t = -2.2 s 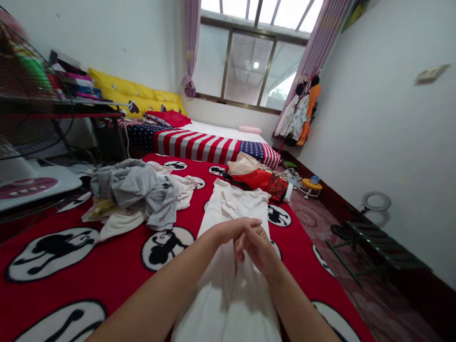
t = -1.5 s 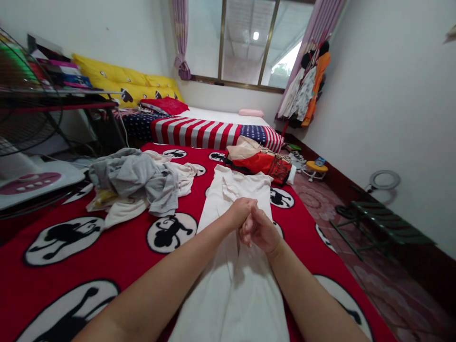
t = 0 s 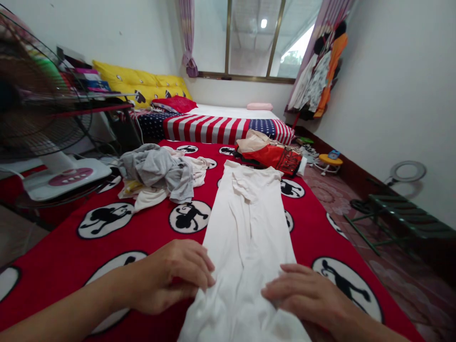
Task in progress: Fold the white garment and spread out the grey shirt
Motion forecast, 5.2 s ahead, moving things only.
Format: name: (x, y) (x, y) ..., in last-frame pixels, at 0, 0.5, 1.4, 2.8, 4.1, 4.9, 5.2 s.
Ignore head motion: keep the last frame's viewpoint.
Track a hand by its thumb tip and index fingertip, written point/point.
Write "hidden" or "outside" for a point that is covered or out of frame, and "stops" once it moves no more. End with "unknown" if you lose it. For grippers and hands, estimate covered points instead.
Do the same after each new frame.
white T-shirt with blue lettering: (248, 239) (252, 204) (250, 222) (249, 223) (246, 221) (249, 215) (251, 214)
left hand: (199, 297)/(215, 305) (223, 181)/(224, 188) (215, 225)/(217, 221) (268, 175)/(265, 165) (233, 189)/(228, 179) (233, 190)/(224, 185) (230, 221)/(225, 204)
right hand: (295, 326)/(269, 319) (279, 184)/(272, 191) (286, 225)/(284, 218) (276, 202)/(275, 195) (272, 199)/(270, 186) (275, 197)/(277, 185) (269, 188)/(266, 179)

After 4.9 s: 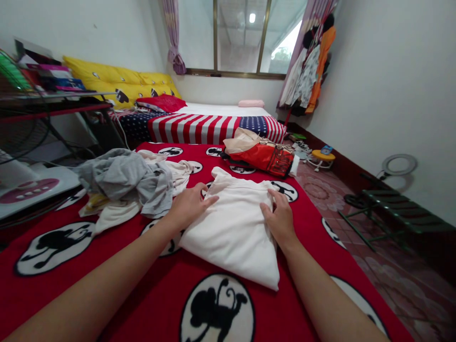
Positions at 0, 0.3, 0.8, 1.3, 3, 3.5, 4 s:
white T-shirt with blue lettering: (237, 226) (235, 227) (230, 236) (227, 222) (278, 185) (265, 161) (258, 147)
left hand: (216, 198)/(207, 192) (211, 238)/(208, 215) (207, 255)/(218, 238) (201, 234)/(209, 221) (187, 212)/(193, 211) (186, 210)/(193, 211) (186, 208)/(192, 208)
right hand: (265, 203)/(267, 189) (257, 194)/(253, 184) (225, 194)/(225, 189) (233, 179)/(230, 175) (304, 127)/(307, 128) unknown

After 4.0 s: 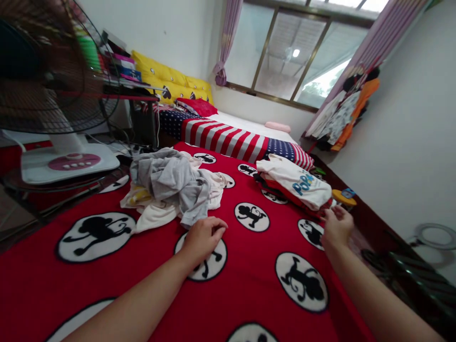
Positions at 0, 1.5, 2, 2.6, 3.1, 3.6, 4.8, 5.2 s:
grey shirt: (172, 179) (183, 184) (308, 207) (281, 252) (261, 240) (230, 239) (260, 244) (272, 245)
left hand: (223, 229)/(228, 229) (173, 169)/(167, 161) (291, 210)/(287, 206) (284, 274)/(281, 240) (232, 209)/(230, 201) unknown
right hand: (319, 207)/(326, 206) (247, 263)/(242, 256) (342, 249)/(323, 237) (300, 254)/(294, 239) (296, 252)/(292, 247) (256, 293)/(256, 276) (272, 274)/(278, 246) (350, 256)/(335, 253)

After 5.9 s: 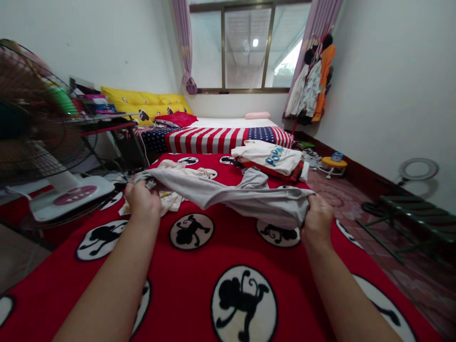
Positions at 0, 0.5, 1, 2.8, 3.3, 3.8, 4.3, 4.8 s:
grey shirt: (239, 198) (244, 207) (244, 207) (234, 226) (235, 227) (236, 229) (238, 230) (237, 226)
left hand: (149, 177)/(141, 167) (203, 230)/(209, 199) (195, 201)/(197, 199) (181, 249)/(202, 236) unknown
right hand: (306, 193)/(302, 195) (291, 195)/(289, 193) (278, 220)/(273, 215) unknown

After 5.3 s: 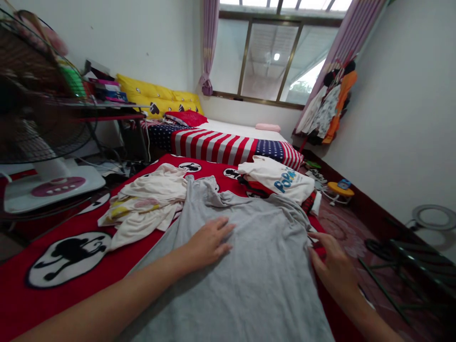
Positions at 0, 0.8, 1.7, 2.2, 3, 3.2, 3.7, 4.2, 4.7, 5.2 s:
grey shirt: (239, 266) (223, 279) (222, 279) (241, 279) (233, 273) (232, 271) (232, 263) (229, 265) (234, 262) (246, 262)
left hand: (230, 245)/(236, 227) (229, 249)/(232, 230) (229, 250)/(233, 230) (230, 249)/(232, 230) (223, 238)/(228, 227) (208, 195)/(213, 189) (205, 188)/(201, 183) (171, 168)/(169, 164) (215, 180)/(212, 169) (232, 189)/(233, 184)
right hand: (311, 246)/(308, 235) (267, 236)/(267, 231) (268, 230)/(265, 214) unknown

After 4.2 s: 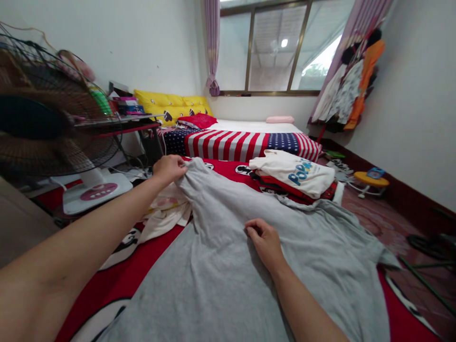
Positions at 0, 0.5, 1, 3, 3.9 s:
grey shirt: (246, 256) (250, 254) (263, 254) (242, 242) (258, 278)
left hand: (186, 169)/(184, 165) (228, 177)/(223, 167) (245, 185)/(246, 180) (246, 228)/(247, 214) (244, 229)/(246, 216)

